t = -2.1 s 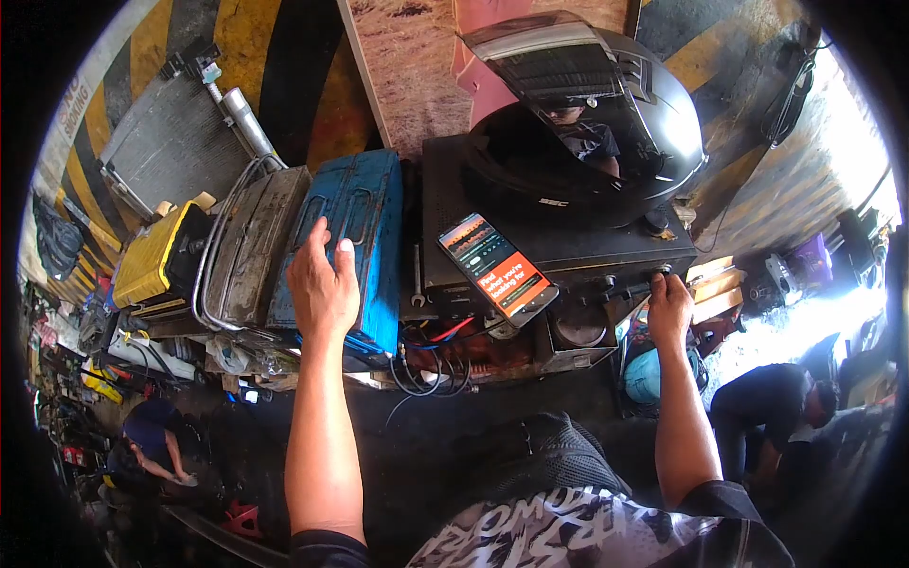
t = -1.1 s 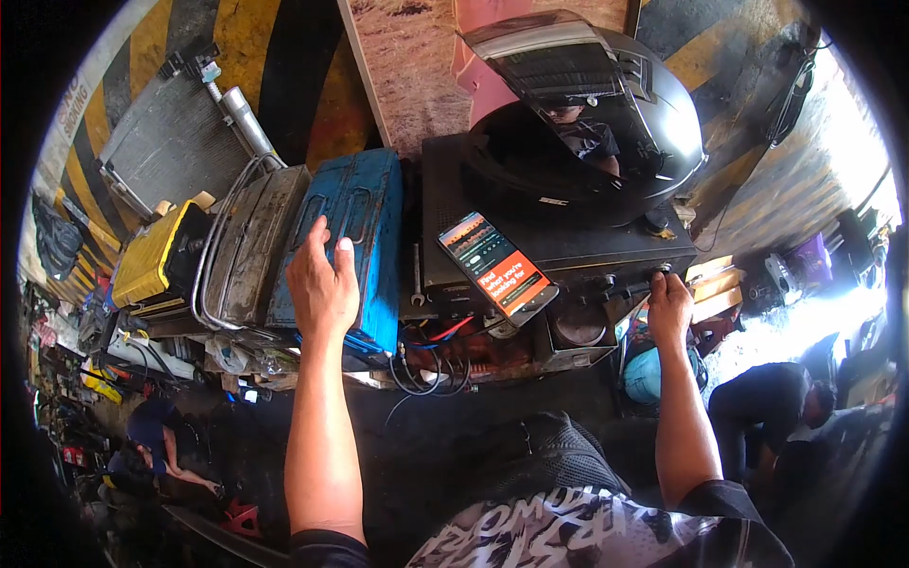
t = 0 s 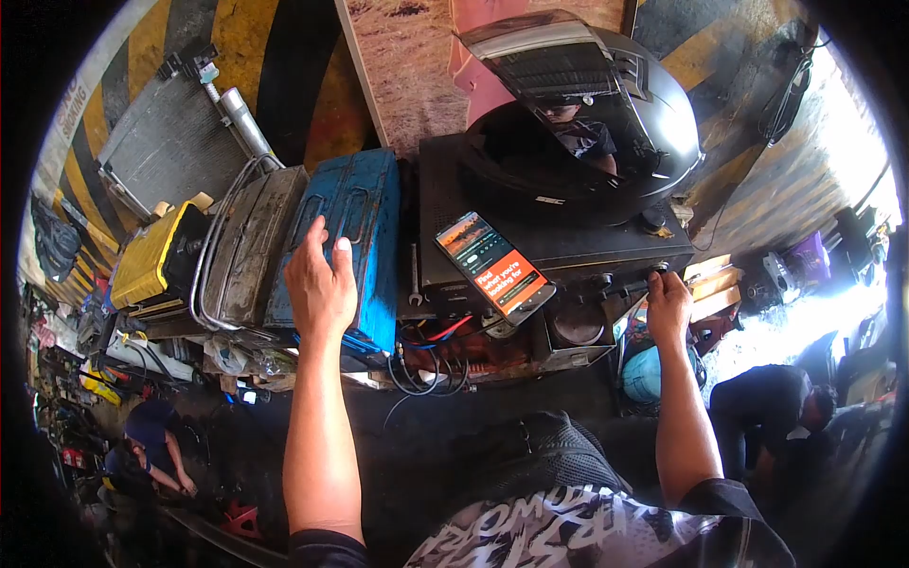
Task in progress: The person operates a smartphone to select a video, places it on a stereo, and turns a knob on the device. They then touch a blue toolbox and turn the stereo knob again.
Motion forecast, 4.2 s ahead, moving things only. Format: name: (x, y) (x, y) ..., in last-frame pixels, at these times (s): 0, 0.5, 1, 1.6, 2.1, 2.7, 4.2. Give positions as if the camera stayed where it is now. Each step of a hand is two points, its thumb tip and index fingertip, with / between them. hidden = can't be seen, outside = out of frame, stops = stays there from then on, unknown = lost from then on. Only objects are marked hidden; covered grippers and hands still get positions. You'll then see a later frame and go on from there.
right hand: (654, 273)/(657, 286) (652, 275)/(656, 283) (654, 273)/(657, 282) (654, 275)/(657, 285) (653, 277)/(658, 285) (654, 272)/(657, 284) (660, 266)/(663, 255)

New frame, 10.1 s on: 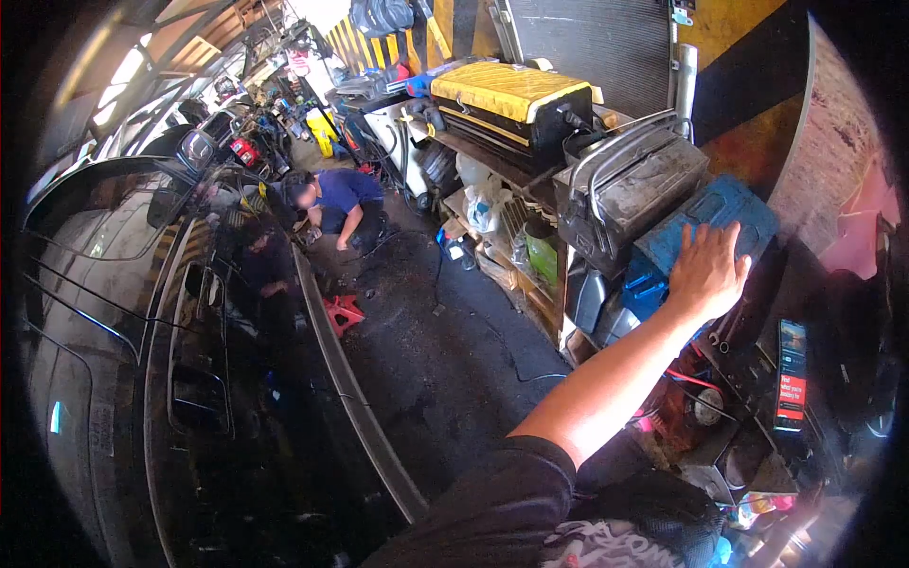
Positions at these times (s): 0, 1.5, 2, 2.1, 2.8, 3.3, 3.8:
left hand: (743, 259)/(729, 223) (743, 259)/(730, 223) (745, 260)/(733, 227) (748, 264)/(740, 231) (745, 262)/(738, 232) (747, 261)/(737, 231) (715, 226)/(714, 197)
right hand: (822, 484)/(822, 481) (818, 488)/(818, 484) (817, 485)/(818, 477) (801, 494)/(811, 484) (822, 488)/(812, 489) (820, 489)/(812, 490) (814, 512)/(812, 507)

